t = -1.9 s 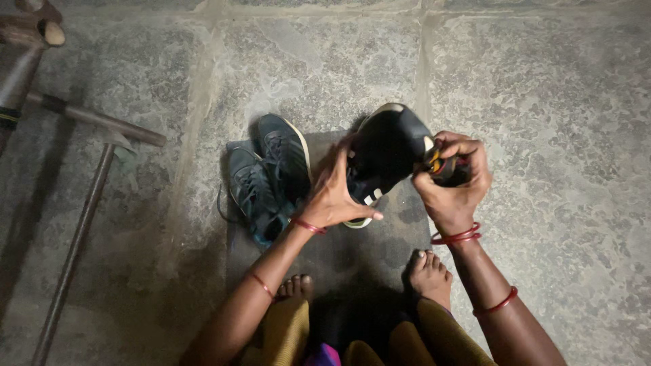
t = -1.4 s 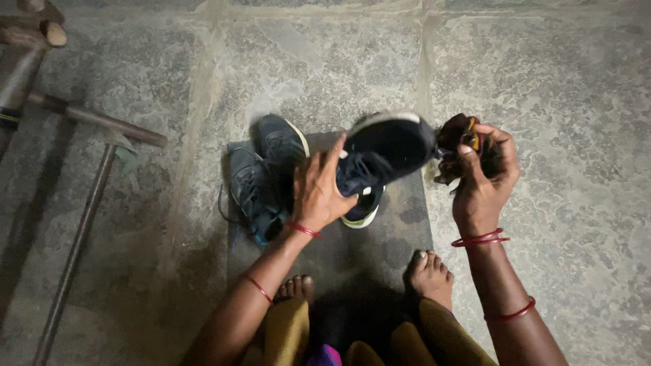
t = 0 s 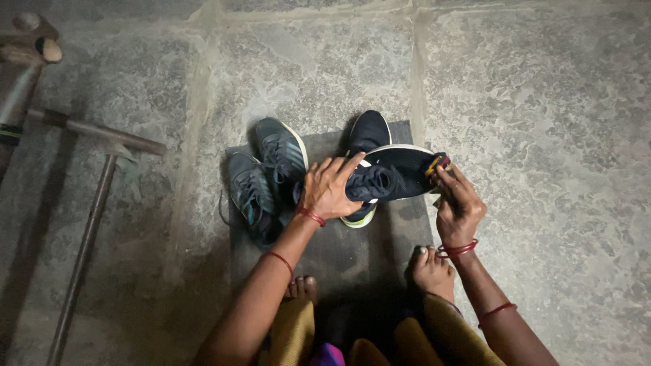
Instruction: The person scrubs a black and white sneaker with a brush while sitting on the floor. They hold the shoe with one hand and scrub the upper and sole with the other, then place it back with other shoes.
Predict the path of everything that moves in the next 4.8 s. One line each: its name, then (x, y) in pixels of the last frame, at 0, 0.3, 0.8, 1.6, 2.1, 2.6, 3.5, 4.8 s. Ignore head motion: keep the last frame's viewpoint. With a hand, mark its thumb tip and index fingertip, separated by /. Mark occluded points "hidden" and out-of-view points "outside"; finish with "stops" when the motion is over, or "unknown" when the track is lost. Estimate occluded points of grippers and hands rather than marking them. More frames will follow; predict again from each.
dark and yellow scrubbing rag: (438, 170) (432, 199) (426, 185) (461, 155) (418, 170) (373, 167) (360, 161) (391, 153)
left hand: (360, 201)/(363, 151) (359, 198)/(362, 149) (359, 200)/(361, 149) (360, 201)/(363, 151) (361, 202)/(354, 150) (362, 202)/(353, 160) (361, 204)/(347, 171) (362, 206)/(349, 167)
right hand: (447, 190)/(441, 169) (447, 213)/(438, 191) (430, 189)/(420, 174) (465, 153)/(462, 143) (419, 184)/(409, 162) (388, 182)/(373, 166) (364, 171)/(353, 158) (397, 151)/(382, 147)

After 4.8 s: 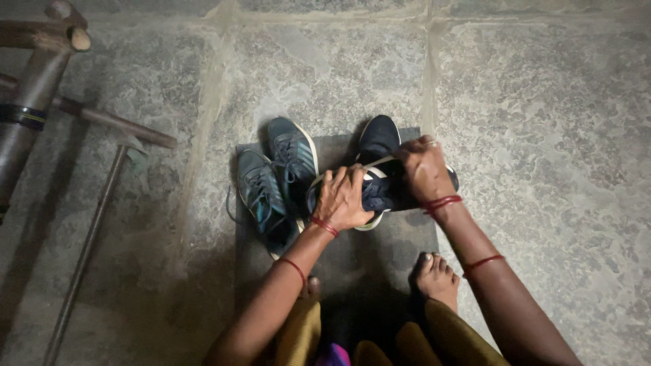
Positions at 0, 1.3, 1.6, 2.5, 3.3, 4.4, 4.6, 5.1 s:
dark and yellow scrubbing rag: (405, 160) (435, 169) (461, 181) (445, 146) (463, 165) (409, 162) (407, 165) (413, 165)
right hand: (411, 157)/(396, 152) (449, 174)/(422, 157) (462, 185)/(444, 165) (440, 146)/(451, 121) (466, 164)/(451, 154) (411, 160)/(401, 150) (414, 172)/(395, 157) (416, 170)/(405, 154)

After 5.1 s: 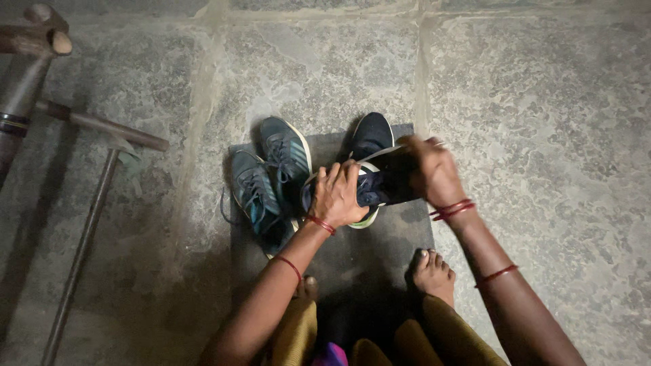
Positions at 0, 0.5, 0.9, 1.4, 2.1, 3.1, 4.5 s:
dark and yellow scrubbing rag: (407, 159) (368, 152) (397, 158) (384, 158) (391, 165) (367, 157) (353, 160)
left hand: (368, 204)/(358, 166) (367, 207)/(357, 165) (349, 221)/(362, 158) (352, 216)/(349, 169) (349, 194)/(354, 166) (349, 199)/(354, 186) (349, 205)/(358, 187)
right hand: (410, 163)/(398, 147) (373, 156)/(365, 138) (409, 165)/(390, 146) (389, 165)/(378, 149) (396, 168)/(383, 154) (369, 159)/(358, 142) (361, 158)/(345, 147)

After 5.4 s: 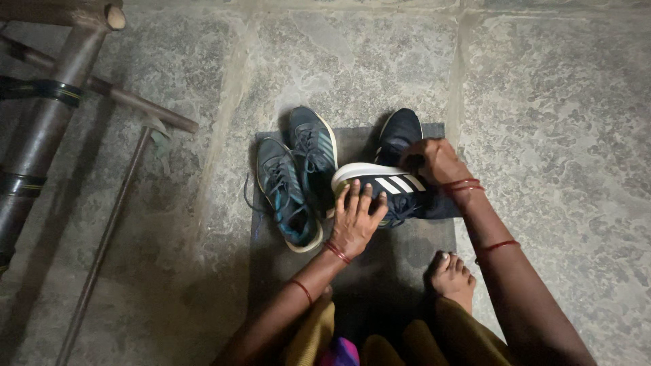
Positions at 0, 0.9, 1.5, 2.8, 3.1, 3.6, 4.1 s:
dark and yellow scrubbing rag: (413, 162) (354, 170) (347, 166) (424, 156) (414, 151) (445, 160) (395, 162)
right hand: (419, 165)/(405, 159) (360, 166)/(349, 164) (356, 173)/(350, 156) (427, 156)/(425, 154) (417, 156)/(404, 145) (445, 159)/(436, 162) (398, 167)/(389, 163)

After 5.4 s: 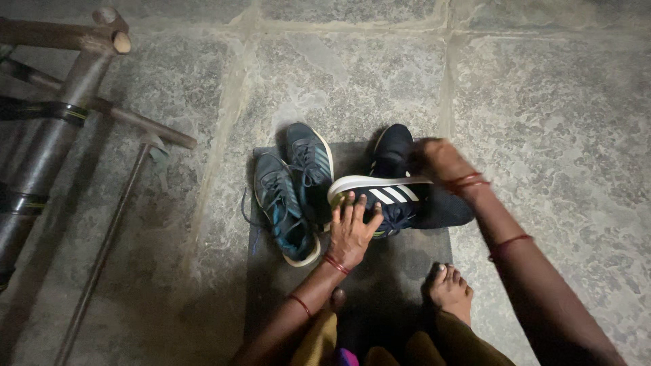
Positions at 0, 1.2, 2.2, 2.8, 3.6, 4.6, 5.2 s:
dark and yellow scrubbing rag: (419, 163) (441, 178) (485, 196) (462, 185) (472, 190) (459, 198) (428, 193)
right hand: (422, 153)/(420, 156) (437, 173)/(432, 176) (475, 195)/(472, 197) (455, 187)/(448, 180) (473, 193)/(459, 184) (472, 202)/(450, 189) (440, 194)/(419, 186)

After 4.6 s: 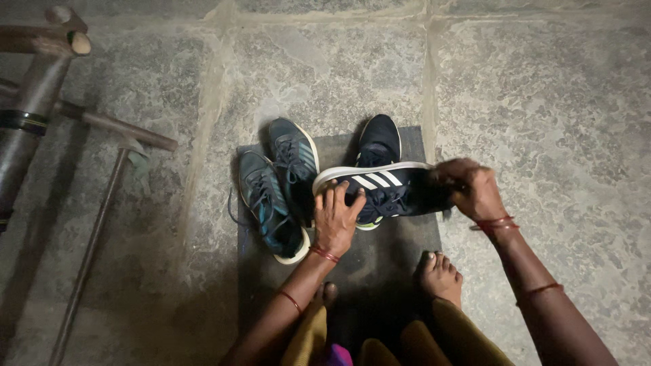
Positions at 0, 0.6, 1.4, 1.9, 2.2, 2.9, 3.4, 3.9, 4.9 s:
dark and yellow scrubbing rag: (444, 183) (413, 181) (402, 179) (391, 189) (366, 177) (361, 167) (377, 185) (349, 179) (387, 190)
left hand: (352, 204)/(361, 190) (354, 204)/(362, 190) (353, 206)/(362, 190) (354, 205)/(363, 191) (354, 210)/(364, 188) (357, 219)/(345, 185) (358, 216)/(340, 180) (360, 214)/(338, 179) (357, 215)/(350, 172)
right hand: (457, 186)/(434, 175) (425, 181)/(404, 174) (408, 187)/(391, 177) (406, 191)/(379, 190) (379, 187)/(361, 174) (374, 173)/(355, 162) (400, 193)/(371, 184) (368, 181)/(339, 169) (390, 200)/(377, 187)

